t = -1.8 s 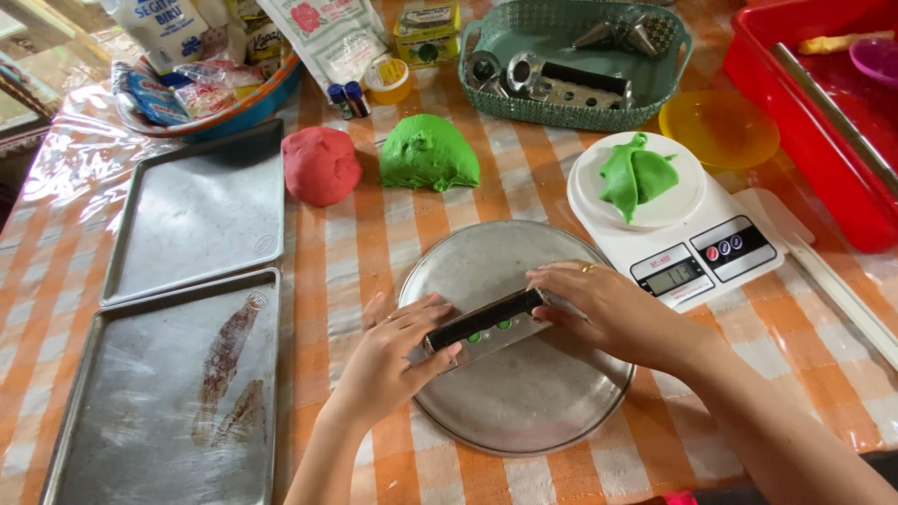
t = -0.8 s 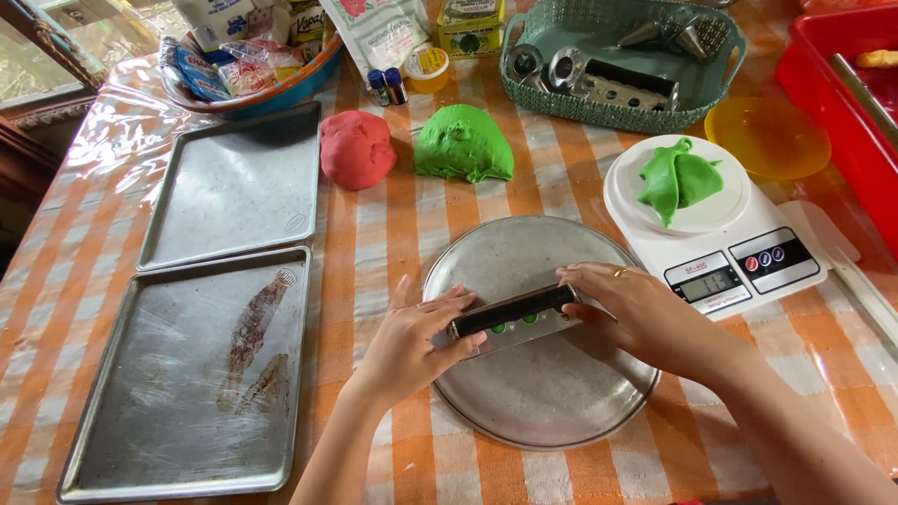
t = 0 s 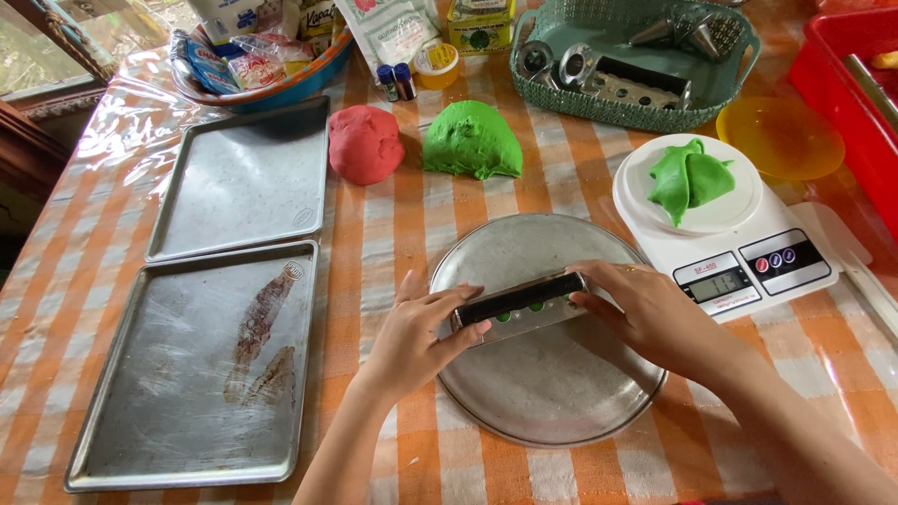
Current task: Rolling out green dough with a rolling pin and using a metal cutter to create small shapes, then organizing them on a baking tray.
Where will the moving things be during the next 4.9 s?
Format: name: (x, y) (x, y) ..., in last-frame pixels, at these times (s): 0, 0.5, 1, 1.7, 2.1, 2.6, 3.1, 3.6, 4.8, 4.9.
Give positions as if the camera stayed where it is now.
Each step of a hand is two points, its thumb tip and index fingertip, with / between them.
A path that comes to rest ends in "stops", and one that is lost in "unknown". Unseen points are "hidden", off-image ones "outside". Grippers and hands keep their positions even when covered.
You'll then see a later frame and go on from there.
metal cutter with black handle: (519, 307) (518, 307) (506, 296) (475, 270) (473, 268) (497, 295) (505, 300) (509, 307) (515, 316) (515, 315)
small green dough flower: (536, 306) (534, 305) (522, 297) hidden hidden (508, 290) hidden hidden hidden hidden
small green dough flower: (502, 316) (499, 315) (487, 312) hidden hidden (476, 310) (489, 315) (495, 323) (498, 332) (499, 331)
left hand: (486, 327)/(477, 320) (486, 325)/(481, 304) (459, 304)/(469, 306) (415, 263)/(455, 284) (417, 263)/(446, 300) (462, 309)/(457, 297) (474, 314)/(469, 305) (481, 324)/(472, 316) stops
right hand: (578, 299)/(565, 279) (572, 297)/(562, 270) (577, 303)/(575, 257) (594, 291)/(570, 272) (570, 322)/(532, 311) (592, 295)/(575, 307) (547, 337)/(519, 302) (543, 344)/(527, 307) (540, 348)/(526, 318) (538, 349)/(526, 320)

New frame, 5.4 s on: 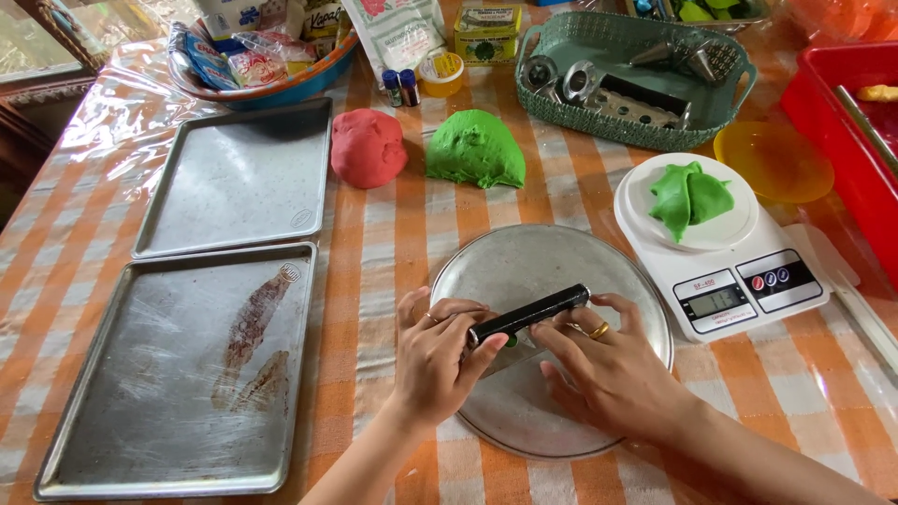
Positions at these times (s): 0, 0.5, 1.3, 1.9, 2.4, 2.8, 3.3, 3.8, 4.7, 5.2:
metal cutter with black handle: (528, 324) (528, 324) (529, 325) (528, 319) (528, 322) (527, 325) (524, 323) (523, 317) (535, 321) (519, 286)
small green dough flower: (511, 341) (511, 342) (514, 341) (512, 334) hidden hidden hidden hidden (513, 361) (513, 361)
left hand: (502, 336)/(489, 329) (500, 335)/(482, 339) (499, 336)/(480, 343) (498, 336)/(494, 320) (502, 339)/(485, 321) (499, 337)/(489, 322) (498, 332)/(488, 319) (498, 326)/(485, 314) (502, 338)/(491, 319) (479, 305)/(475, 304)
right hand: (544, 363)/(534, 331) (543, 361)/(534, 329) (547, 360)/(536, 332) (553, 349)/(543, 341) (523, 389)/(504, 347) (518, 390)/(509, 354) (512, 379)/(509, 347) (505, 362)/(506, 342) (534, 371)/(525, 356) (526, 367)/(489, 339)

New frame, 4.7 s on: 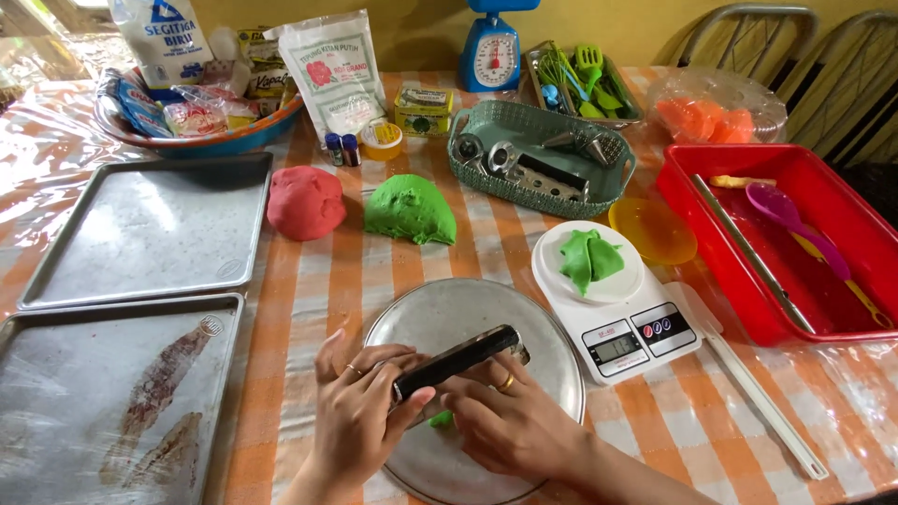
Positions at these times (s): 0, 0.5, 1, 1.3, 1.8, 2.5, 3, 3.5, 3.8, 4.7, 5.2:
metal cutter with black handle: (459, 370) (445, 337) (437, 334) (437, 335) (441, 336) (395, 315) (347, 300) stops
small green dough flower: hidden hidden hidden hidden hidden (409, 378) (409, 378) (411, 376) (414, 382) (206, 321) (218, 322)
left hand: (428, 388)/(418, 369) (407, 355)/(404, 356) (399, 352)/(398, 347) (403, 355)/(398, 347) (406, 352)/(397, 363) (365, 346)/(352, 334) (328, 314)/(305, 303) (418, 375)/(400, 369) (423, 389)/(407, 380) (206, 319)/(195, 319) (217, 313)/(204, 313)
right hand: (459, 419)/(449, 404) (451, 416)/(415, 389) (421, 402)/(403, 385) (417, 403)/(406, 387) (431, 395)/(410, 387) (435, 391)/(420, 369) (506, 340)/(491, 321) (514, 355)/(496, 325) (510, 356)/(495, 327) (493, 362)/(484, 336) (492, 363)/(482, 335)

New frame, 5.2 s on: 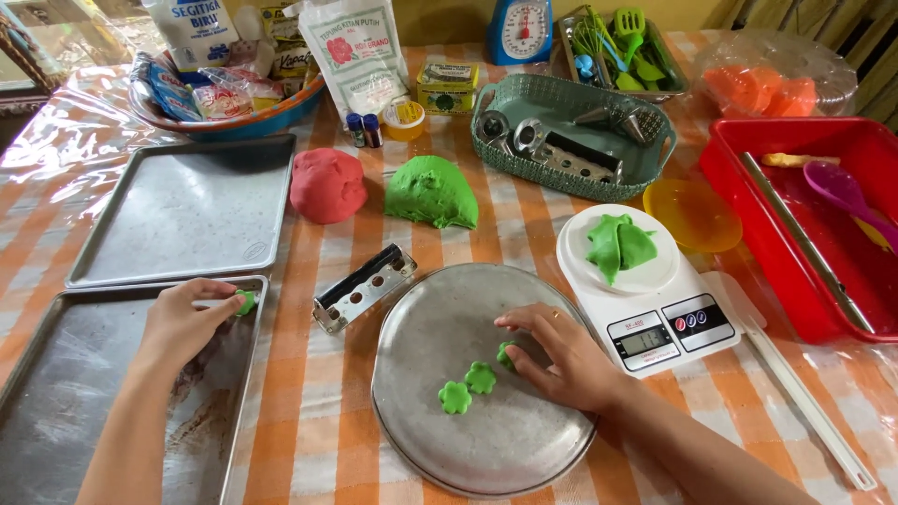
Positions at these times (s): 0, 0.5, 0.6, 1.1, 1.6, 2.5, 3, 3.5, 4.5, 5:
small green dough flower: (480, 377) (480, 377) (480, 377) (483, 381) (441, 396) (355, 368) (313, 330) (242, 317) (176, 305) (174, 308)
small green dough flower: (455, 397) (455, 397) (455, 397) (453, 421) (189, 311) (210, 307) stops
left hand: (243, 293)/(232, 292) (446, 386)/(436, 352) (470, 407)/(450, 369) (463, 434)/(452, 405) (198, 306)/(187, 309) (187, 285)/(194, 287) (357, 356)/(349, 337) (251, 332)/(248, 302) (172, 303)/(182, 296) (155, 295)/(137, 283)
right hand: (509, 350)/(500, 322) (512, 350)/(497, 331) (505, 358)/(492, 336) (482, 399)/(476, 376) (434, 403)/(439, 397) (355, 381)/(346, 373) (320, 332)/(316, 316) (425, 375)/(407, 331) (495, 378)/(492, 352) (507, 376)/(501, 353)

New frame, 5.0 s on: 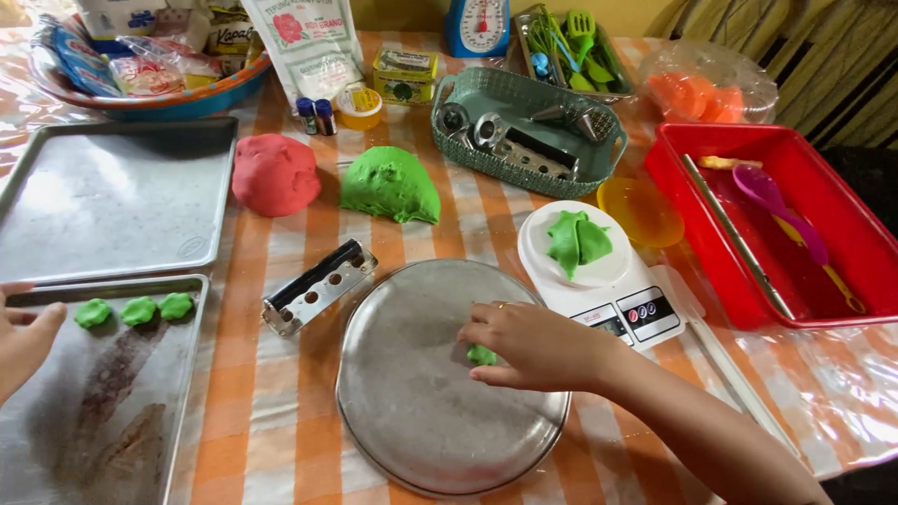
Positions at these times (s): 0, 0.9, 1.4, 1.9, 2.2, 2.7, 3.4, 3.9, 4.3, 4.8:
small green dough flower: (481, 355) (465, 366) (205, 291) (93, 309) (49, 317) stops
left hand: (61, 299)/(36, 287) (469, 406)/(455, 338) (217, 305)/(221, 281) unknown
right hand: (473, 376)/(465, 352) (465, 380)/(466, 372) (423, 385)/(413, 341) (433, 369)/(430, 337) (439, 366)/(437, 339) (445, 361)/(443, 334) (458, 347)/(458, 320) stops

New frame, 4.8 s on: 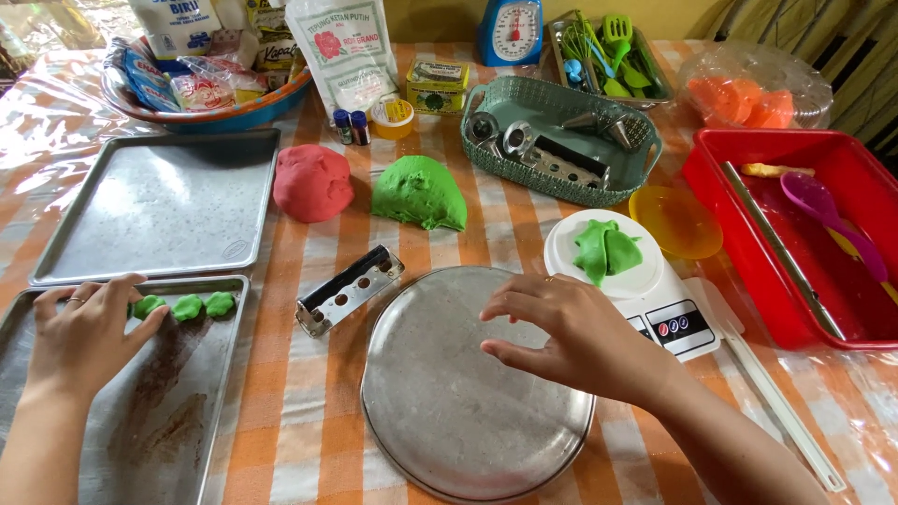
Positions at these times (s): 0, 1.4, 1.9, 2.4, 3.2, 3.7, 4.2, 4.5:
small green dough flower: (116, 306) (116, 306) (113, 307) (121, 304) (120, 313) (145, 304) hidden hidden
folded green dough scrap: (605, 250) (605, 250) (605, 250) (605, 250) (605, 250) (609, 247) (597, 246) (570, 271)
left hand: (161, 321)/(138, 283) (153, 330)/(167, 305) (127, 313)/(102, 287) (114, 293)/(105, 277) (106, 302)/(108, 292) (227, 300)/(214, 287) (493, 444)/(498, 430) (484, 428)/(493, 432)
right hand: (485, 350)/(486, 323) (487, 345)/(489, 319) (489, 343)/(490, 319) (489, 343)/(490, 321) (490, 347)/(494, 325) (586, 241)/(597, 225) (554, 257)/(568, 226) (569, 232)/(585, 224)

